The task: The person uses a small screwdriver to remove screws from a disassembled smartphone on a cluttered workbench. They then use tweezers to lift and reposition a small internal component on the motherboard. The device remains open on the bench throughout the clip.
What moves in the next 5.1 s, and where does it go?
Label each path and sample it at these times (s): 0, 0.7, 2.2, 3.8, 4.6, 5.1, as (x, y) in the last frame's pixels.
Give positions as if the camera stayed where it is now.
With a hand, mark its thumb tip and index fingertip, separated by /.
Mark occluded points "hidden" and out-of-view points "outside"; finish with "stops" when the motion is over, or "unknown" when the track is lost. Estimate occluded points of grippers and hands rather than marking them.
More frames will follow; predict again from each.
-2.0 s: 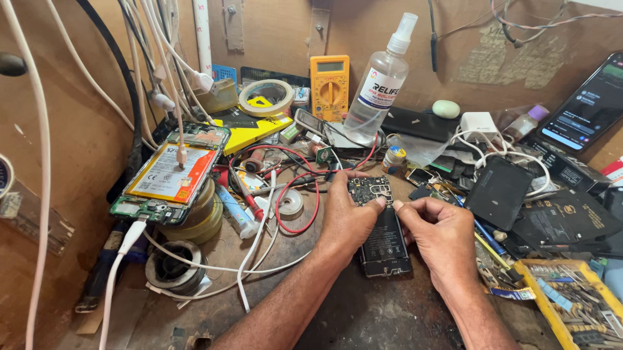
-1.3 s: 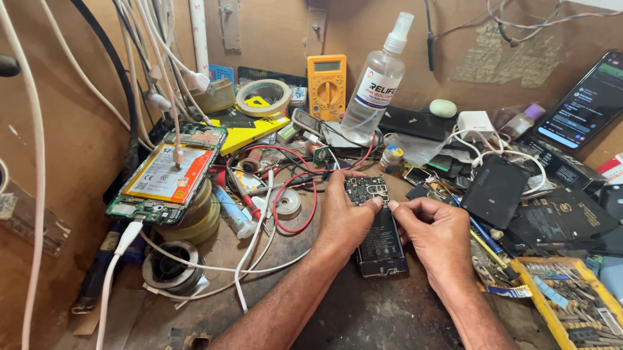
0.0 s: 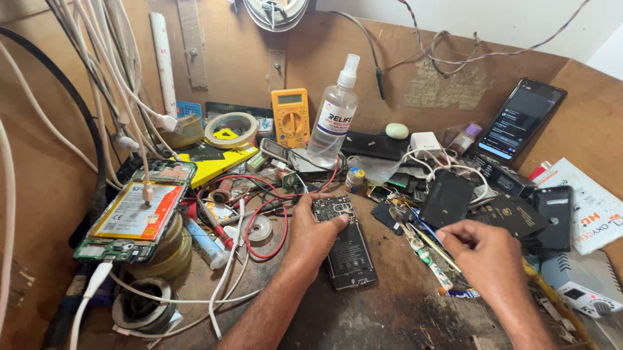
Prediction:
black tweezers: hidden hidden hidden (493, 249) (469, 240) (449, 232)
left hand: (346, 219)/(331, 197) (351, 216)/(331, 197) (337, 208)/(329, 190) (350, 222)/(341, 203) stops
right hand: (443, 237)/(445, 234) (429, 254)/(436, 251) (513, 242)/(519, 236) (492, 252)/(500, 251) unknown

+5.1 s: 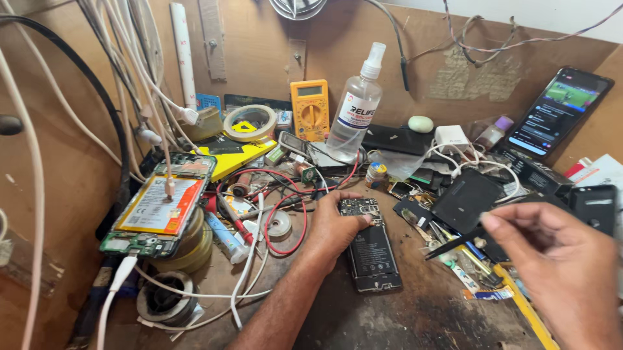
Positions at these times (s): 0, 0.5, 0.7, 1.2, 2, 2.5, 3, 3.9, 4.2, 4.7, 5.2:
black tweezers: (477, 231) (486, 228) (517, 218) (516, 229) (438, 224) (428, 236) (424, 237) (427, 234) stops
left hand: (369, 221)/(360, 199) (370, 221)/(361, 199) (370, 220)/(360, 198) (369, 220)/(361, 198) (359, 214)/(352, 195) (360, 216)/(352, 196) (359, 215)/(353, 195) stops
right hand: (490, 222)/(492, 217) (475, 228)/(475, 229) (504, 218)/(496, 224) (529, 213)/(514, 223) (411, 220)/(411, 213) (401, 230)/(404, 220) (399, 233)/(401, 222) (401, 229)/(402, 219) stops

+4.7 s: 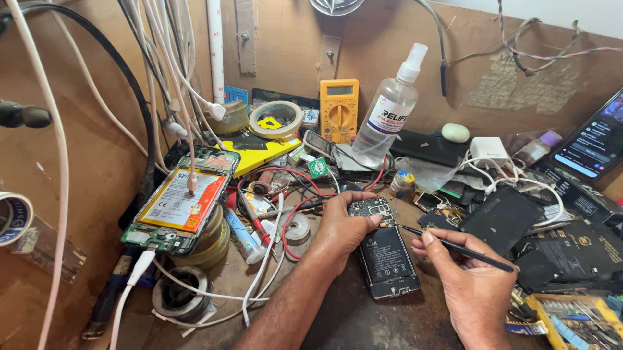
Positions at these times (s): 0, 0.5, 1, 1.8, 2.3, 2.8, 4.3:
right hand: (429, 238)/(428, 231) (426, 239)/(426, 231) (425, 240)/(425, 231) (419, 246)/(420, 233) stops

